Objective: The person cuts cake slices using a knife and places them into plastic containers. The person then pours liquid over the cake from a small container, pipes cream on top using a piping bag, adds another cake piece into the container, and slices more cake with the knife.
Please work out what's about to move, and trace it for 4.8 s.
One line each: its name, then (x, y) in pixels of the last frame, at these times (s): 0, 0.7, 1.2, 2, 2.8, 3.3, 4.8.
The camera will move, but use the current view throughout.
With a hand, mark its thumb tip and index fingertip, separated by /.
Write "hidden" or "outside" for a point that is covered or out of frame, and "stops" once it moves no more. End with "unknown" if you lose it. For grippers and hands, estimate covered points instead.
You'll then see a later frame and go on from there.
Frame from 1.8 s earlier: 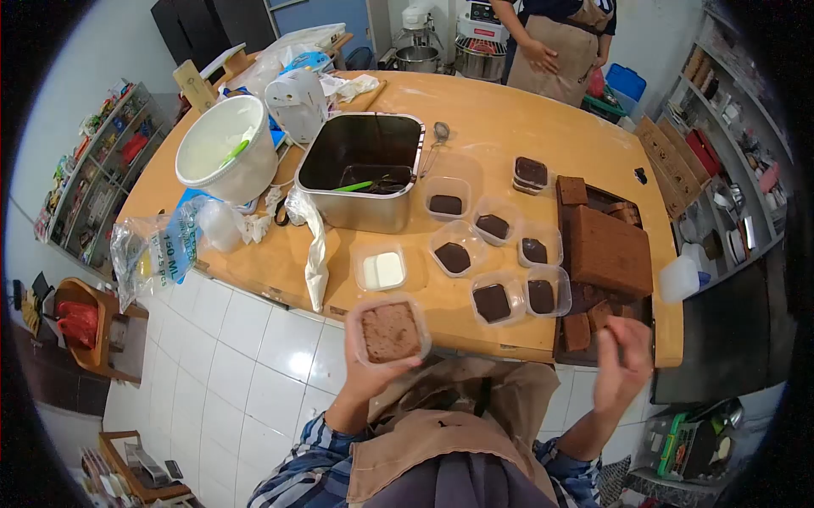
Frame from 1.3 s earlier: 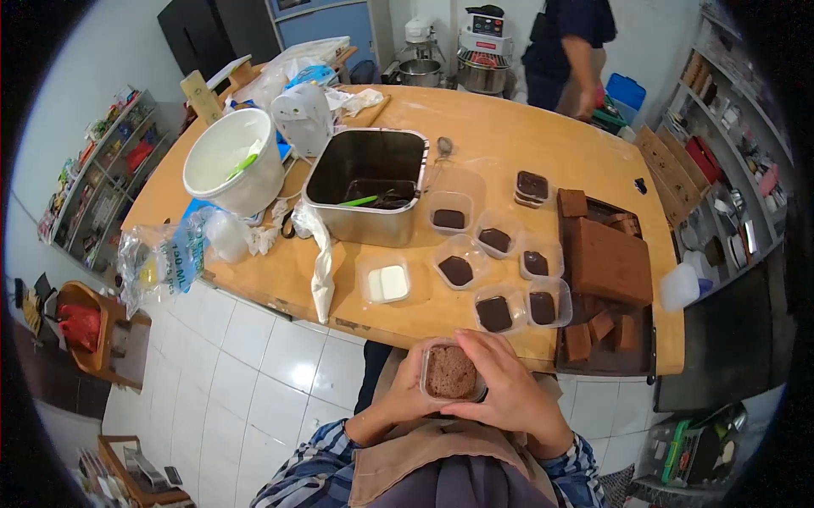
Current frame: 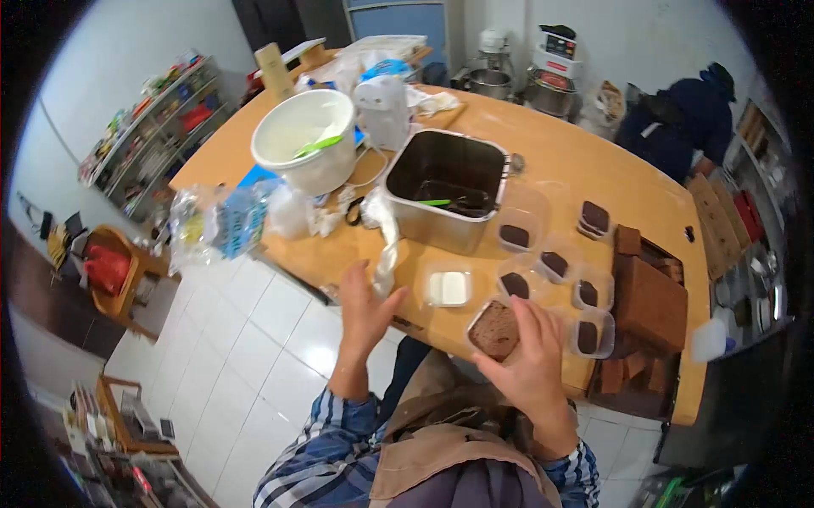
plastic container with light brown cake: (493, 329) (379, 282) (371, 265) (383, 264) stops
plastic container with chocolate base: (516, 281) (516, 281) (516, 281) (516, 281) (516, 281) (516, 281) (447, 334)
piping bag of white cream: (387, 244) (340, 226) (336, 225) (346, 214) (335, 237) stops
left hand: (399, 291)/(369, 265) (343, 268)/(332, 254) (342, 261)/(327, 243) (354, 257)/(333, 233) (348, 268)/(318, 241) (461, 337)/(452, 309) (461, 342)/(454, 306)
right hand: (483, 355)/(515, 301) (376, 305)/(384, 257) (369, 294)/(381, 250) (618, 383)/(645, 362) (656, 396)/(663, 390) (582, 331)/(590, 325) (673, 379)/(685, 369)

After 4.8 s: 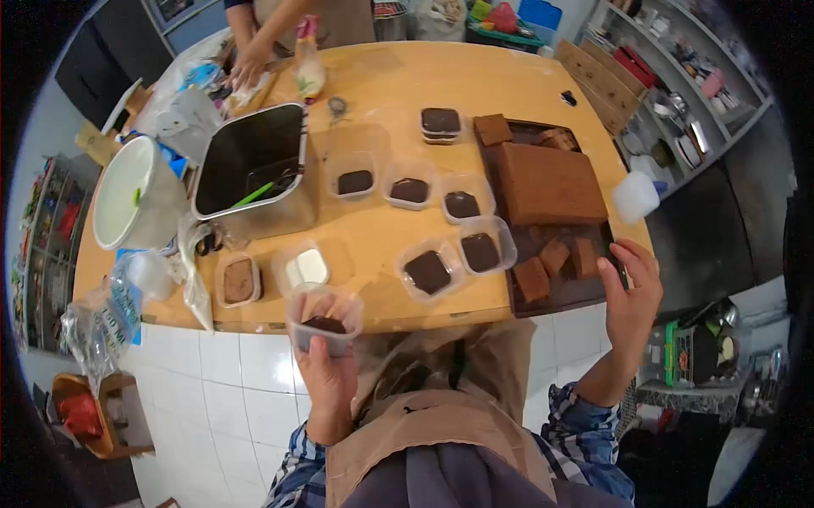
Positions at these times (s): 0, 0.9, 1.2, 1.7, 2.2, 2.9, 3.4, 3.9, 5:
plastic container with chocolate base: (324, 320) (321, 322) (326, 324) (342, 337) (358, 329) (367, 333) (389, 341) stops
square chocolate cake slice: (588, 257) (590, 252) (606, 250) (605, 253) (580, 258) (378, 323) (384, 338) (369, 345) (365, 347)
left hand: (312, 338)/(304, 294) (312, 341)/(305, 292) (307, 345)/(318, 290) (319, 377)/(332, 295) (336, 363)/(344, 290) (337, 369)/(354, 292) (358, 380)/(371, 305) (363, 379)/(360, 307) (371, 385)/(352, 311)
right hand: (605, 266)/(617, 248) (577, 260)/(603, 239) (602, 254)/(618, 242) (598, 257)/(618, 243) (572, 266)/(589, 243) (381, 348)/(382, 300) (383, 366)/(383, 317) (377, 370)/(365, 335) (374, 365)/(360, 333)

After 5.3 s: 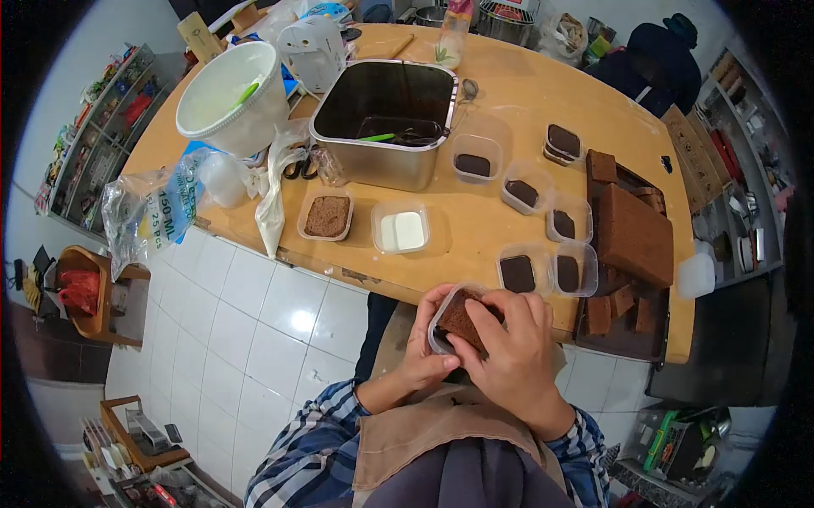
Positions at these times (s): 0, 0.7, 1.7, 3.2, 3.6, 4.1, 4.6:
plastic container with chocolate base: (462, 321) (467, 321) (463, 324) (467, 332) (467, 333) (463, 325) (454, 274)
square chocolate cake slice: (462, 321) (462, 319) (459, 321) (464, 329) (465, 327) (464, 319) (455, 276)
left hand: (460, 361)/(452, 283) (463, 359)/(456, 285) (458, 360)/(454, 284) (452, 357)/(471, 288) (451, 353)/(474, 288) (439, 334)/(466, 287) (428, 289)/(424, 272)
right hand: (464, 341)/(475, 306) (465, 341)/(475, 309) (484, 338)/(485, 309) (489, 362)/(487, 321) (477, 365)/(460, 344) (506, 323)/(512, 300) (483, 271)/(489, 265)

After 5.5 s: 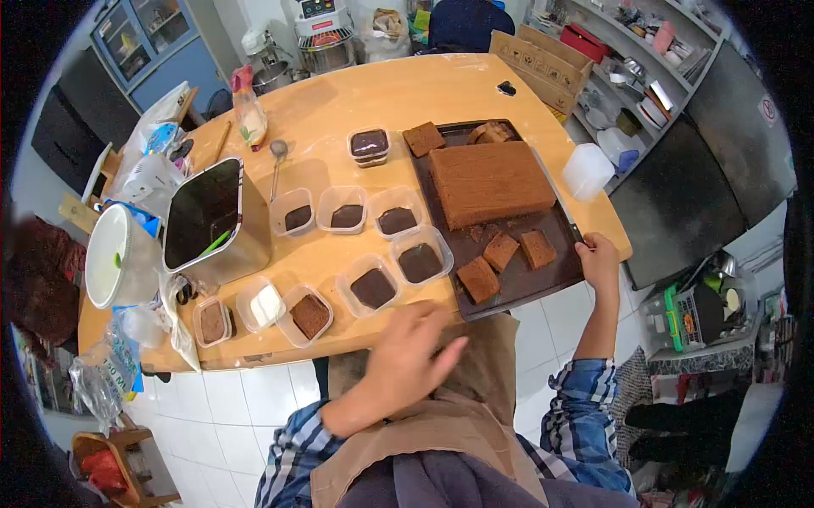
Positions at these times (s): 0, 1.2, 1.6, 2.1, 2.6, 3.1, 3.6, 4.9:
square chocolate cake slice: (501, 250) (498, 243) (493, 260) (471, 261) (464, 262) (459, 262) (458, 263) (477, 268)
long knife with black handle: (563, 207) (565, 199) (596, 230) (527, 256) (489, 294) (478, 286) (478, 284) (484, 270)
left hand: (458, 343)/(446, 315) (514, 254)/(502, 236) (484, 249)/(487, 246) (463, 256)/(470, 241) (463, 255)/(466, 238) (458, 254)/(462, 238) (455, 254)/(462, 239) (475, 261)/(479, 247)
right hand: (578, 246)/(585, 237) (591, 247)/(597, 236) (588, 281)/(591, 265) (520, 341)/(524, 310) (511, 361)/(516, 327) (509, 366)/(515, 329) (509, 368)/(516, 332) (512, 355)/(518, 323)

